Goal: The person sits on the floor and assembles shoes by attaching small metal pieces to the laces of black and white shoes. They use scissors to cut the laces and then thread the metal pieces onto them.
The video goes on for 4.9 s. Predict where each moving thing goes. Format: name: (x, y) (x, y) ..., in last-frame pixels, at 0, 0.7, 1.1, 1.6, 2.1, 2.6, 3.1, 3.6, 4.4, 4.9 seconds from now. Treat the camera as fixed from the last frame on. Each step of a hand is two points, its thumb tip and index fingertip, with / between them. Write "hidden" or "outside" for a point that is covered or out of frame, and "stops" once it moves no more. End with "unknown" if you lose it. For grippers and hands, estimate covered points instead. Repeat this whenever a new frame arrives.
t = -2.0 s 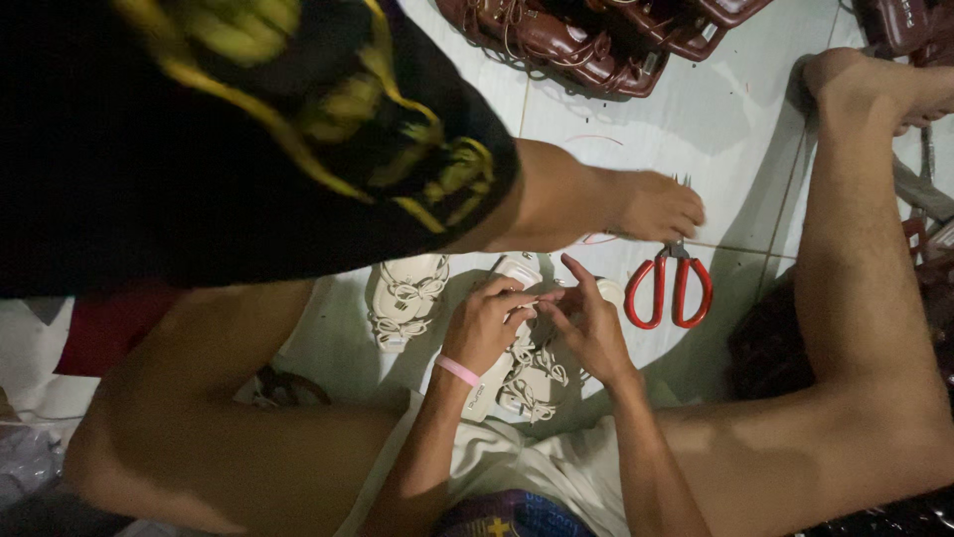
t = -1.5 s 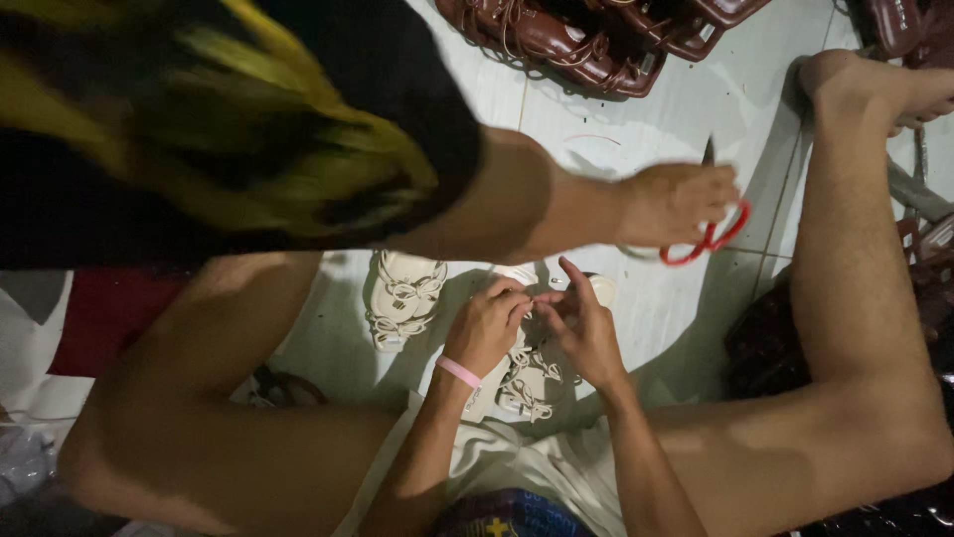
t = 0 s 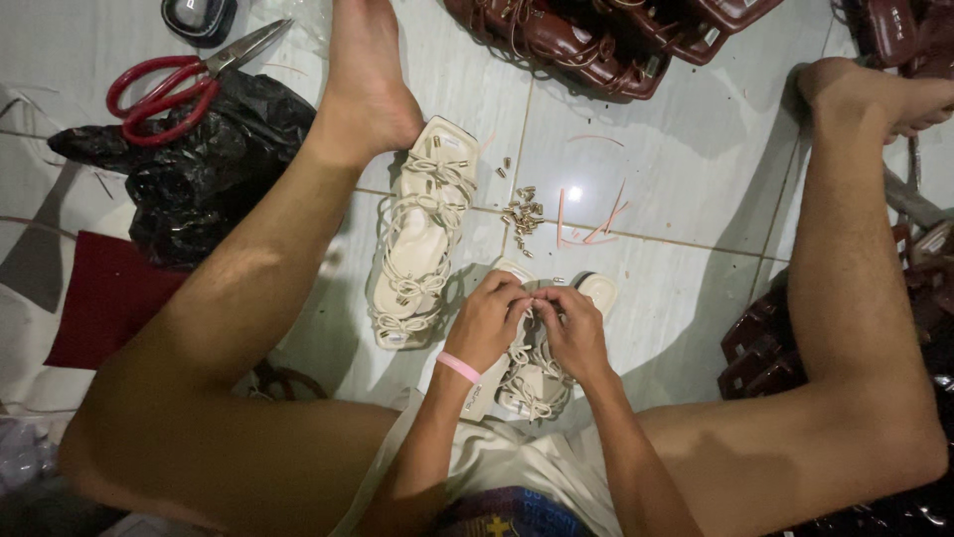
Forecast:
small metal lace tip: hidden hidden (528, 255) (543, 296) (537, 299) (550, 295) (537, 300) (534, 299) stops
left hand: (525, 301)/(524, 298) (525, 301)/(524, 299) (525, 302)/(522, 299) (526, 304)/(522, 299) (525, 303)/(522, 299) (525, 304)/(523, 300) (525, 304)/(522, 300) (525, 304)/(522, 301) (510, 316)/(519, 299) (511, 314)/(519, 302)
right hand: (539, 303)/(540, 295) (546, 268)/(551, 252) (532, 262)/(539, 252) (551, 295)/(549, 281) (553, 292)/(542, 279) (549, 297)/(546, 288) (543, 295)/(532, 288) (540, 297)/(530, 291) (536, 297)/(530, 288) (532, 300)/(527, 292)

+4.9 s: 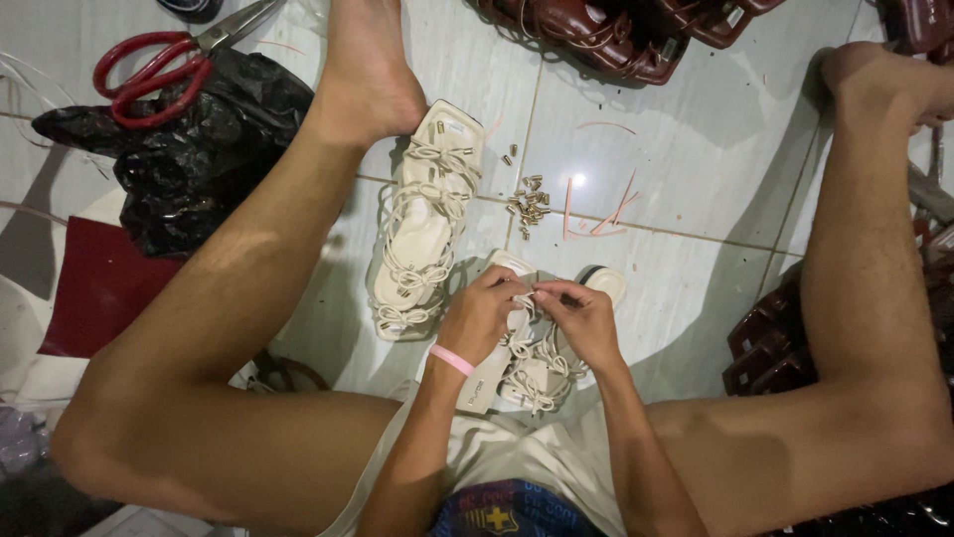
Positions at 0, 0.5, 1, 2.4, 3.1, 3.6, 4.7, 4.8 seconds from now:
white lace-up sandal: (495, 331) (494, 330) (495, 330) (493, 315) (488, 311) (494, 299) (503, 266) (475, 304)
left hand: (514, 306)/(523, 294) (518, 304)/(520, 288) (517, 305)/(523, 289) (494, 278)/(492, 237) (515, 315)/(497, 308) (519, 306)/(510, 295) (542, 305)/(522, 275) (484, 312)/(453, 283)
right hand: (536, 292)/(531, 283) (543, 285)/(537, 277) (541, 285)/(535, 280) (582, 242)/(591, 224) (582, 236)/(586, 230) (581, 241)/(590, 231) (524, 242)/(521, 207) (520, 228)/(516, 203)

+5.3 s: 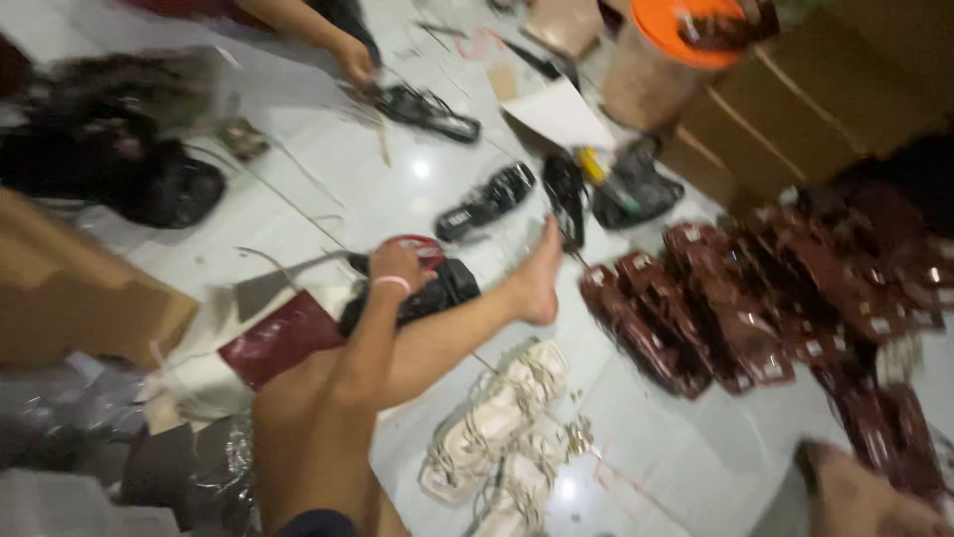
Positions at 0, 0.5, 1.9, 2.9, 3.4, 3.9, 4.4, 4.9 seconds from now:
dark red-handled scissors: (419, 254) (413, 285) outside outside outside outside outside (676, 525)
left hand: (560, 226)/(556, 236) (488, 385)/(462, 361) (528, 534)/(526, 524) outside outside outside/(520, 527) outside/(508, 523) (518, 536)/(512, 516)
right hand: (781, 387)/(796, 372) outside/(575, 525) outside outside outside outside outside (622, 528)/(630, 517)

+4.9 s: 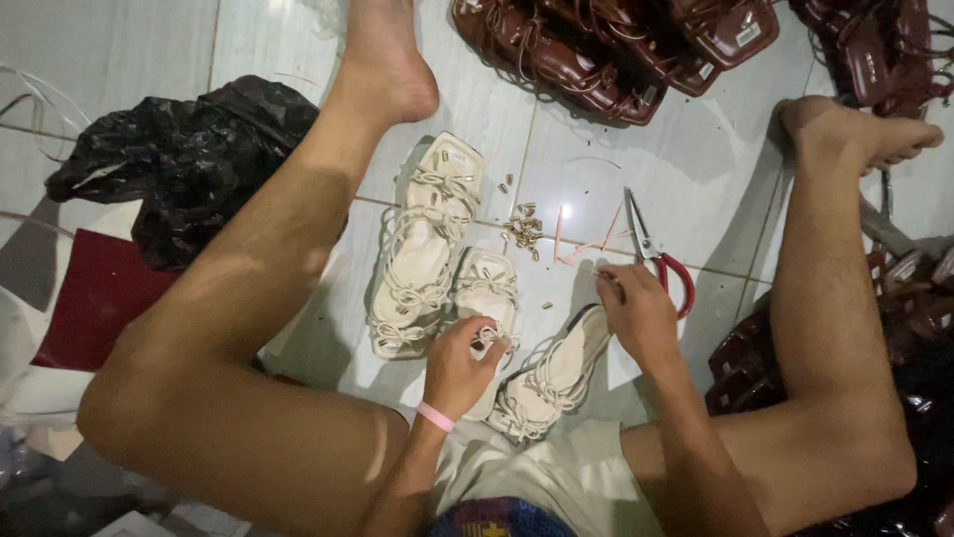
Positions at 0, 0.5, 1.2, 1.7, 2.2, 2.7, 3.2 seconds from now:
right hand: (602, 283)/(607, 269) (573, 290)/(575, 281) (576, 269)/(581, 262) (539, 305)/(532, 283) (527, 317)/(513, 273) (521, 315)/(522, 277) (518, 325)/(516, 314)

